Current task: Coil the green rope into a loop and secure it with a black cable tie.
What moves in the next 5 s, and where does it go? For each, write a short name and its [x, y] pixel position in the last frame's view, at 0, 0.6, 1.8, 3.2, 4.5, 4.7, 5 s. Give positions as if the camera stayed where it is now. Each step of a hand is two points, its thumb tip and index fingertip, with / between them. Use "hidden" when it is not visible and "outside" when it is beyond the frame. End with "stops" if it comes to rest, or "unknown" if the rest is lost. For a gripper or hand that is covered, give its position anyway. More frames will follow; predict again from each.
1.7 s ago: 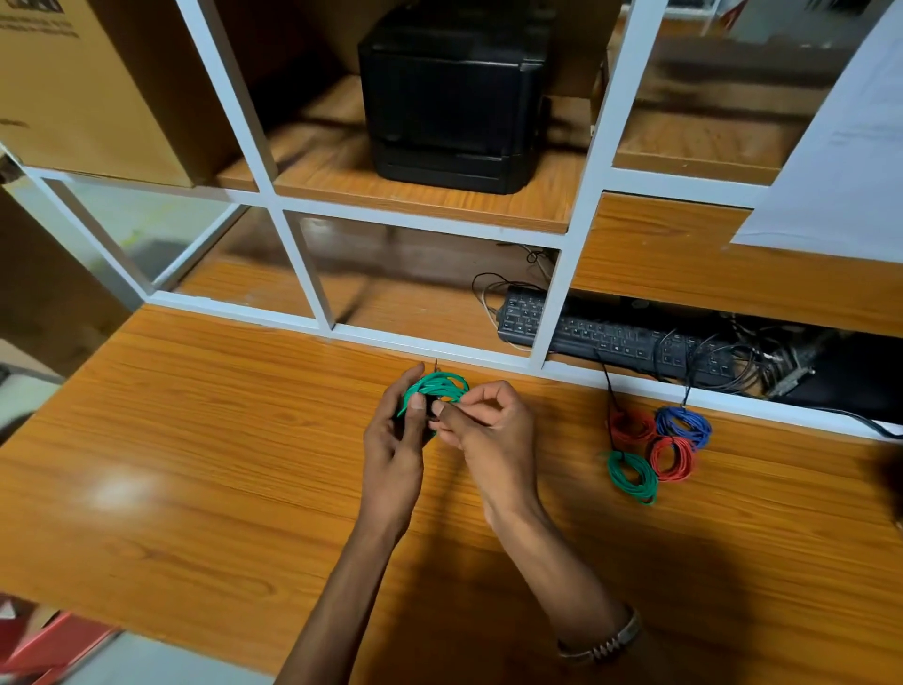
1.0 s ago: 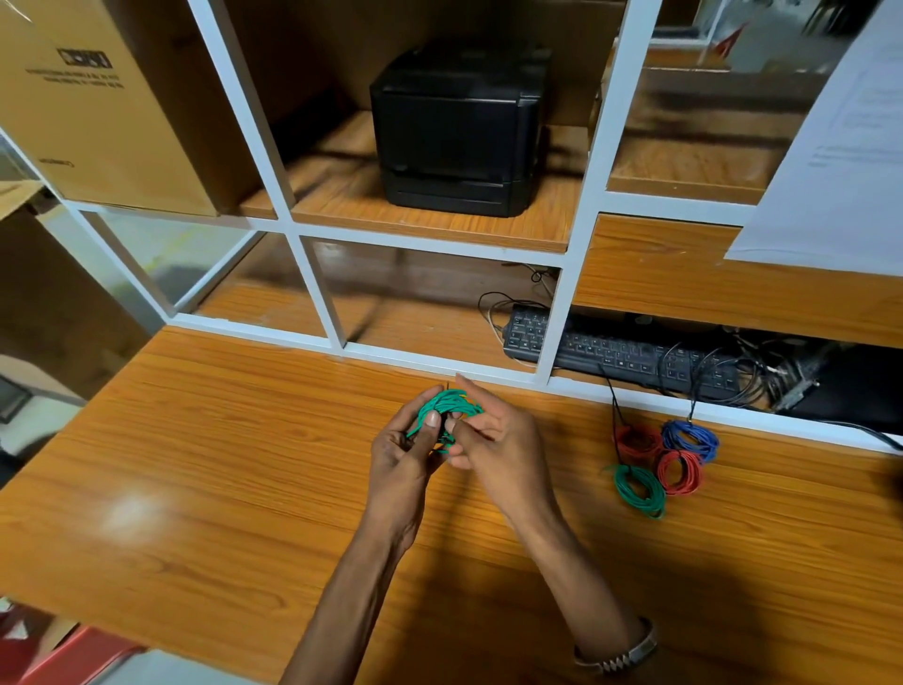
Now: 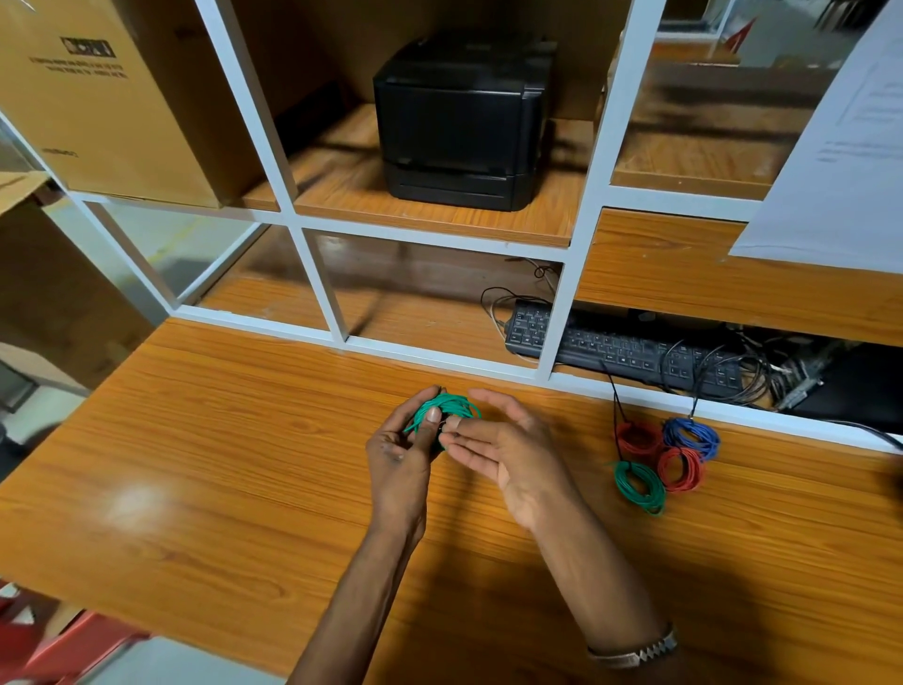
green rope coil with short black tie: [443, 417] [453, 419] [467, 432] [472, 443] [471, 452] stops
left hand: [436, 414]/[436, 395] [450, 412]/[446, 384] [460, 422]/[465, 397] [467, 431]/[474, 404] [471, 440]/[480, 413] stops
right hand: [451, 426]/[468, 393] [469, 399]/[472, 390] [482, 411]/[503, 397] [495, 424]/[523, 405] [485, 431]/[494, 415] [489, 419]/[490, 405] [489, 415]/[496, 410]

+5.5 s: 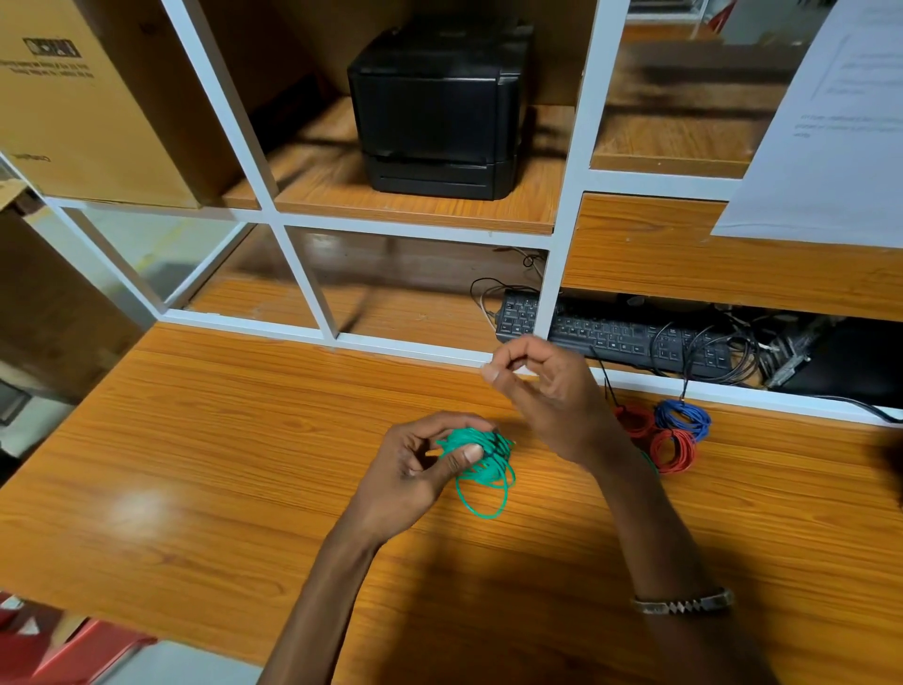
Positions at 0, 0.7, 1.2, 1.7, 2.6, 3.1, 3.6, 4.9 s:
green rope coil with short black tie: [477, 460] [476, 443] [455, 415] [468, 446] [480, 440] [481, 460] [548, 481] [547, 444]
green rope coil with long black tie: [642, 465] [642, 465] [642, 465] [642, 465] [642, 465] [642, 465] [642, 465] [596, 447]
left hand: [474, 444]/[483, 424] [463, 425]/[471, 404] [443, 387]/[456, 378] [461, 417]/[470, 405] [475, 417]/[476, 402] [470, 438]/[468, 425] [535, 461]/[530, 456] [561, 461]/[539, 442]
right hand: [485, 374]/[491, 375] [481, 397]/[482, 393] [482, 365]/[482, 365] [541, 350]/[540, 346] [481, 395]/[477, 393] [472, 402]/[477, 406] [565, 448]/[557, 450] [598, 471]/[594, 446]

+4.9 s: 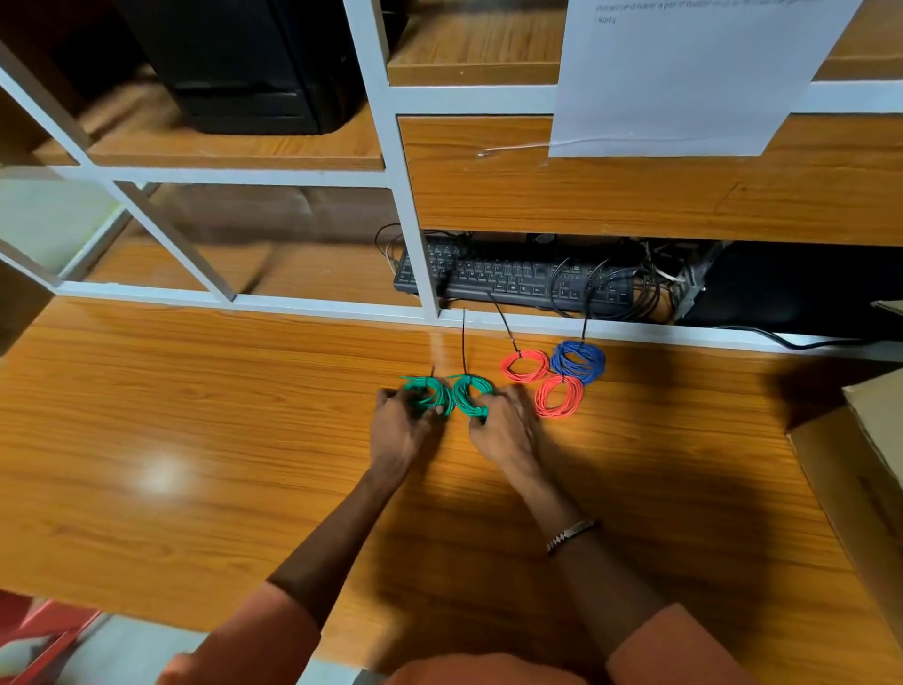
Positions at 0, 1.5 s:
green rope coil with short black tie: [427, 395] [416, 368]
green rope coil with long black tie: [473, 395] [453, 366]
red rope coil: [559, 395] [355, 392]
left hand: [440, 412]/[423, 394] [332, 441]/[328, 428]
right hand: [475, 419]/[475, 394] [371, 410]/[364, 411]

